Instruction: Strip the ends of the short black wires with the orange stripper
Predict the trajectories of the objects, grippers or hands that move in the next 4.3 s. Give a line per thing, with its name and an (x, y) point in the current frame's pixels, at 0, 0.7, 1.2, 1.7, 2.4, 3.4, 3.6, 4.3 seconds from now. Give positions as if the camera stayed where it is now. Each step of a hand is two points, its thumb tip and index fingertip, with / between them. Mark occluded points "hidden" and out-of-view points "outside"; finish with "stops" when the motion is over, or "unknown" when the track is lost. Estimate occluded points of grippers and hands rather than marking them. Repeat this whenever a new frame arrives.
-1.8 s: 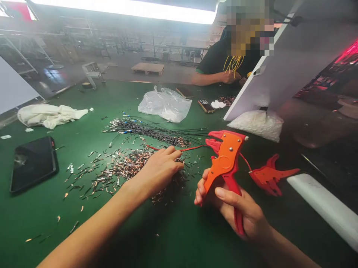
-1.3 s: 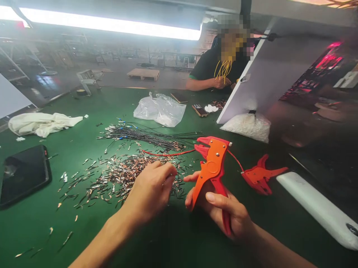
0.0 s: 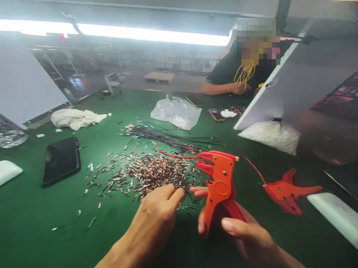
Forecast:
orange wire stripper: (220, 190) (227, 181) (211, 191) (214, 204) (218, 211) (220, 197) (214, 200) (208, 205)
short black wire: hidden hidden (165, 169) (178, 180) (183, 184) hidden hidden hidden
left hand: (173, 195)/(181, 202) (169, 186)/(173, 194) (162, 176)/(166, 169) (171, 184)/(177, 184) (176, 185)/(184, 189) (179, 194)/(185, 204) (185, 200)/(190, 211) (192, 205)/(196, 223)
right hand: (225, 221)/(199, 195) (227, 210)/(209, 192) (227, 230)/(191, 206) (239, 260)/(194, 245) outside/(204, 262) (223, 236)/(202, 216) (219, 240)/(202, 222) (205, 226)/(195, 223)

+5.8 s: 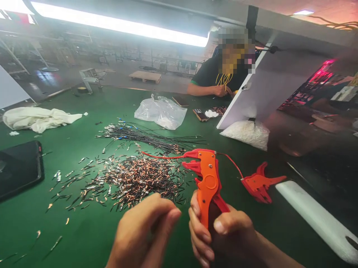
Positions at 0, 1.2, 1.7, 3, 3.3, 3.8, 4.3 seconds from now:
orange wire stripper: (209, 182) (202, 184) (205, 189) (200, 217) (199, 217) (198, 222) (199, 214)
left hand: (169, 211)/(175, 223) (214, 265)/outside (207, 256)/outside (153, 181)/(150, 197) (160, 185)/(151, 201) (161, 185)/(150, 203) (159, 179)/(150, 200)
right hand: (218, 232)/(200, 215) (208, 234)/(186, 206) (206, 238)/(177, 216) (196, 261)/(184, 241) outside/(183, 252) outside/(193, 261) (201, 241)/(191, 264)

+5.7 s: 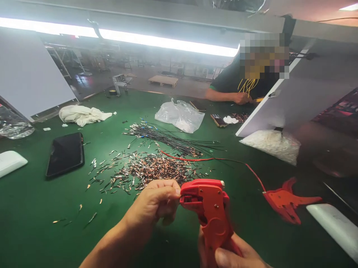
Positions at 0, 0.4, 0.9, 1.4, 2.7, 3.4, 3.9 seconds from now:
orange wire stripper: (217, 226) (221, 225) (229, 223) (222, 225) (222, 225) (222, 219) (222, 222)
left hand: (181, 195)/(172, 203) (182, 193)/(173, 203) (192, 188)/(182, 200) (185, 191)/(176, 203) (187, 192)/(175, 203) (189, 186)/(180, 199) (190, 191)/(180, 202)
right hand: (219, 258)/(206, 266) (222, 257)/outside (227, 256)/(217, 266) (222, 257)/(202, 249) (223, 261)/outside (220, 245)/(216, 267) (221, 249)/(209, 264)

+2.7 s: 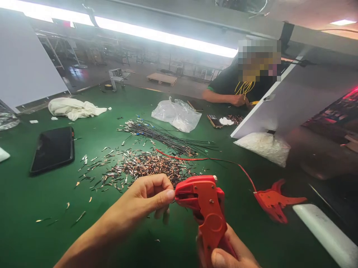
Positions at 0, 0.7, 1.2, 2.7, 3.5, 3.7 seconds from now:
orange wire stripper: (214, 224) (214, 218) (215, 221) (214, 235) (210, 229) (210, 228)
short black wire: (176, 195) (178, 191) (178, 192) hidden (169, 204) (169, 203)
left hand: (181, 191)/(168, 202) (183, 185)/(173, 198) (184, 190)/(174, 201) (181, 197)/(170, 210) (167, 209)/(158, 214) (169, 203)/(160, 211)
right hand: (214, 260)/outside (212, 244)/(207, 265) (212, 248)/(200, 263) (209, 266)/(188, 246) (211, 266)/outside (210, 261)/(209, 267)

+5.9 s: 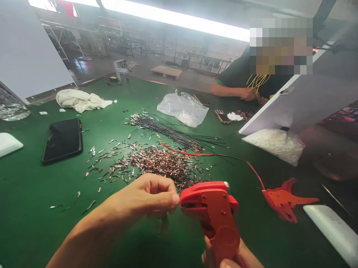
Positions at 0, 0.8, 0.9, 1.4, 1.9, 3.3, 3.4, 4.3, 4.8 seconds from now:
orange wire stripper: hidden (216, 220) (215, 216) (212, 222) (212, 235) (216, 220) (213, 214) (204, 191) (198, 191)
short black wire: hidden (188, 187) (188, 186) (182, 190) hidden (183, 192) (181, 186) (182, 177) hidden
left hand: (183, 198)/(169, 210) (187, 181)/(174, 199) (186, 183)/(173, 199) (187, 188)/(172, 199) (178, 202)/(164, 211) (186, 188)/(171, 202) (185, 183)/(170, 197) (179, 176)/(177, 181) (200, 200)/(198, 209)

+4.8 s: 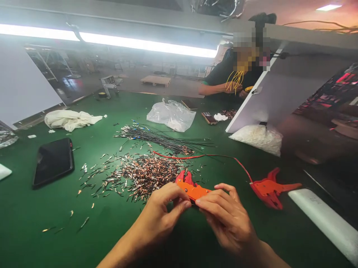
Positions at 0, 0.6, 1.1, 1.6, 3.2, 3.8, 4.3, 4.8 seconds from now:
left hand: (188, 201)/(188, 209) (191, 209)/(197, 222) (184, 207)/(188, 223) (188, 205)/(194, 208) unknown
right hand: (205, 207)/(196, 206) (206, 203)/(199, 206) (221, 185)/(215, 187) (213, 180)/(206, 181) unknown

